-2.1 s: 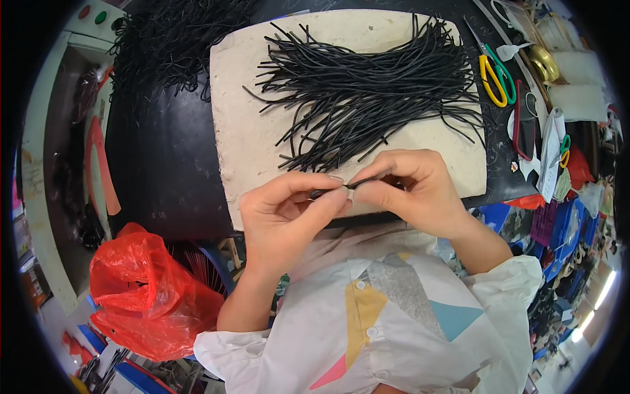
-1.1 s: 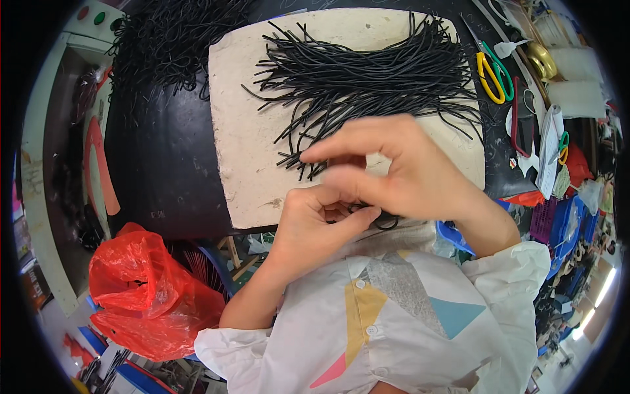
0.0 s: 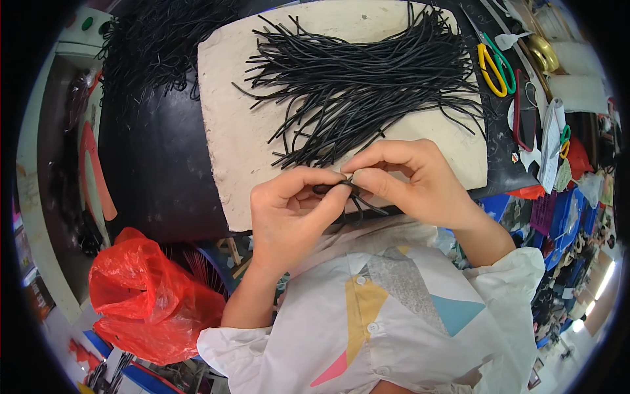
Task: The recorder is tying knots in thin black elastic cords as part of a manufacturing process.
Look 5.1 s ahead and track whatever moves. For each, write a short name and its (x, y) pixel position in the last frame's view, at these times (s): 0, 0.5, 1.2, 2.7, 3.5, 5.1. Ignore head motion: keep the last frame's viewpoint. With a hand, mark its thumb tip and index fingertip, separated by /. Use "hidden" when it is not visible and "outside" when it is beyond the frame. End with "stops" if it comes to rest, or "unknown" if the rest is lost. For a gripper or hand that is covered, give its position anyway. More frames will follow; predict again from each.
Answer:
black elastic cord: (349, 184) (343, 176) (345, 184) (335, 177) (345, 175) (339, 183)
left hand: (341, 192)/(340, 179) (325, 182)/(326, 178) (327, 178)/(334, 168) (315, 175)/(319, 167) (332, 183)/(324, 148) (329, 202)/(335, 180)
right hand: (362, 179)/(351, 177) (372, 186)/(370, 176) (366, 170)/(360, 150) (362, 182)/(361, 173) (361, 173)/(354, 164) (350, 184)/(344, 173)

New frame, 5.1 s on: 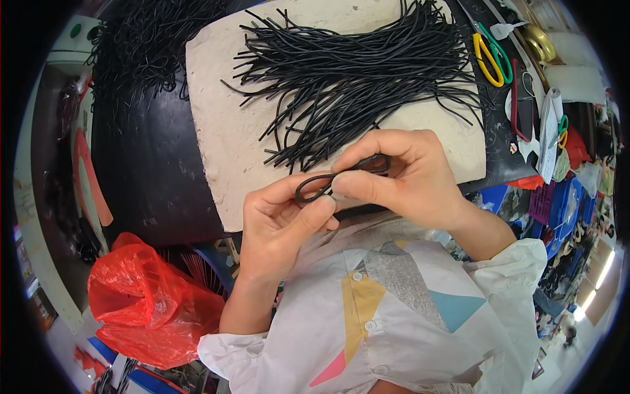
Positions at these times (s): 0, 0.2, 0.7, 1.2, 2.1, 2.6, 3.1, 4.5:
black elastic cord: (334, 178) (333, 161) (338, 163) (340, 170) (223, 91) hidden hidden hidden
black elastic cord: hidden hidden hidden hidden hidden hidden (306, 96) (327, 151)
left hand: (324, 198)/(330, 175) (304, 175)/(323, 169) (313, 172)/(315, 155) (324, 176)/(330, 166) (229, 90)/(229, 94) (293, 61)/(299, 43) (279, 113)/(283, 91) (297, 153)/(293, 133)
right hand: (346, 180)/(339, 168) (359, 150)/(346, 141) (355, 156)/(348, 150) (358, 156)/(353, 157) (369, 80)/(373, 74) (344, 53)/(348, 48) (352, 107)/(343, 93) (361, 159)/(361, 150)

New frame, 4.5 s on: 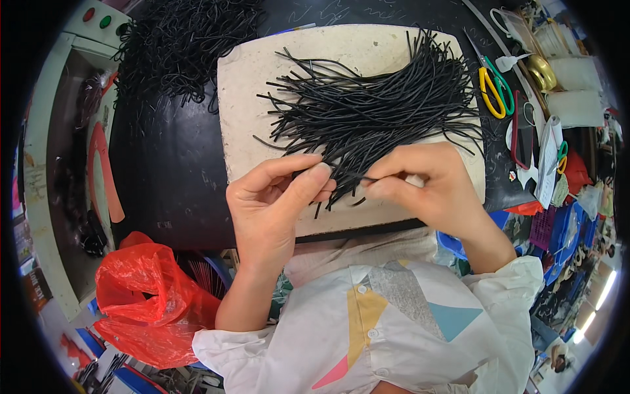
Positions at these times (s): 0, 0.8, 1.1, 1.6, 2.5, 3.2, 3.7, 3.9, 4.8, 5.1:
black elastic cord: (348, 175) (350, 172) (358, 194) (338, 183) (359, 210) (354, 188) (353, 200) (355, 202) (345, 192) (340, 188)
left hand: (323, 176)/(320, 158) (338, 174)/(337, 155) (363, 199)/(361, 190) (333, 164)/(335, 154) (352, 211)/(351, 200) (337, 199)/(341, 187) (337, 199)/(343, 188) (339, 203)/(344, 189) (333, 190)/(338, 181) (322, 187)/(328, 176)
right hand: (377, 184)/(377, 176) (367, 168)/(368, 163) (360, 161)/(355, 125) (370, 196)/(364, 183) (372, 202)/(364, 200) (374, 180)/(369, 169) (371, 187)/(361, 171) (370, 189)/(359, 167) (361, 193)/(360, 184) (361, 200)/(356, 187)

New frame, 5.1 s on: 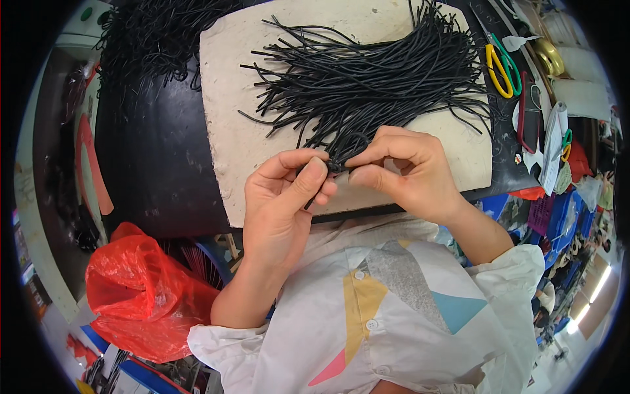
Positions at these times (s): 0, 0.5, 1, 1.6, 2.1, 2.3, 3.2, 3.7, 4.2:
black elastic cord: (336, 165) (335, 169) (354, 165) (358, 177) (359, 180) (361, 187) (351, 178) hidden hidden
left hand: (314, 165)/(322, 153) (297, 146)/(318, 158) (338, 176)/(332, 146) (342, 172)/(350, 170) (352, 180)/(357, 186) (359, 193)/(359, 196) (327, 186)/(329, 162) (157, 62)/(148, 54) (324, 112)/(329, 91)
right hand: (360, 179)/(354, 165) (371, 182)/(363, 170) (374, 163)/(369, 155) (367, 167)/(361, 164) (367, 171)/(361, 171) (366, 177)/(364, 183) (378, 147)/(367, 159) (370, 89)/(375, 83) (390, 101)/(387, 87)

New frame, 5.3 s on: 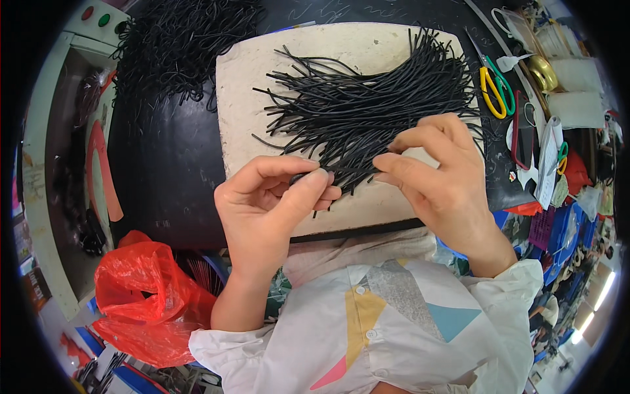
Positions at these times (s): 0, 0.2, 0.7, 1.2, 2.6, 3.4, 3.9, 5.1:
black elastic cord: (352, 171) (366, 167) (365, 176) (377, 225) (349, 194) (352, 193) (350, 200) (341, 189)
left hand: (319, 181)/(315, 165) (329, 175)/(327, 162) (347, 185)/(346, 164) (377, 232)/(377, 224) (342, 203)/(332, 190) (331, 208)/(338, 196) (331, 193)/(337, 185) (328, 187)/(327, 174)
right hand: (389, 180)/(391, 165) (384, 192)/(389, 177) (387, 163)/(392, 153) (357, 153)/(340, 136) (371, 197)/(360, 191) (368, 177)/(367, 172) (364, 187)/(359, 172) (355, 193)/(353, 189)

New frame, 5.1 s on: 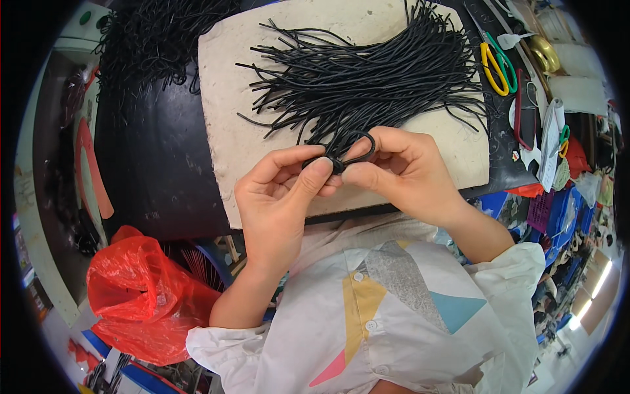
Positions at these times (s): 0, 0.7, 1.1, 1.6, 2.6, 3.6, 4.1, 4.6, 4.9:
black elastic cord: (337, 165) (328, 164) (322, 170) (354, 170) (347, 173) (336, 164) hidden hidden hidden
left hand: (323, 165)/(321, 150) (304, 155)/(306, 147) (282, 152)/(295, 163) (335, 166)/(343, 169) (336, 189)/(326, 150) (313, 166)/(308, 146) (282, 92)/(284, 60) (303, 109)/(304, 99) (325, 126)/(322, 107)
right hand: (353, 170)/(350, 165) (357, 173)/(354, 164) (357, 180)/(359, 175) (366, 160)/(365, 161) (359, 162)/(357, 170) (350, 169)/(347, 161) (385, 86)/(386, 81) (365, 124)/(359, 111) (361, 131)/(354, 112)

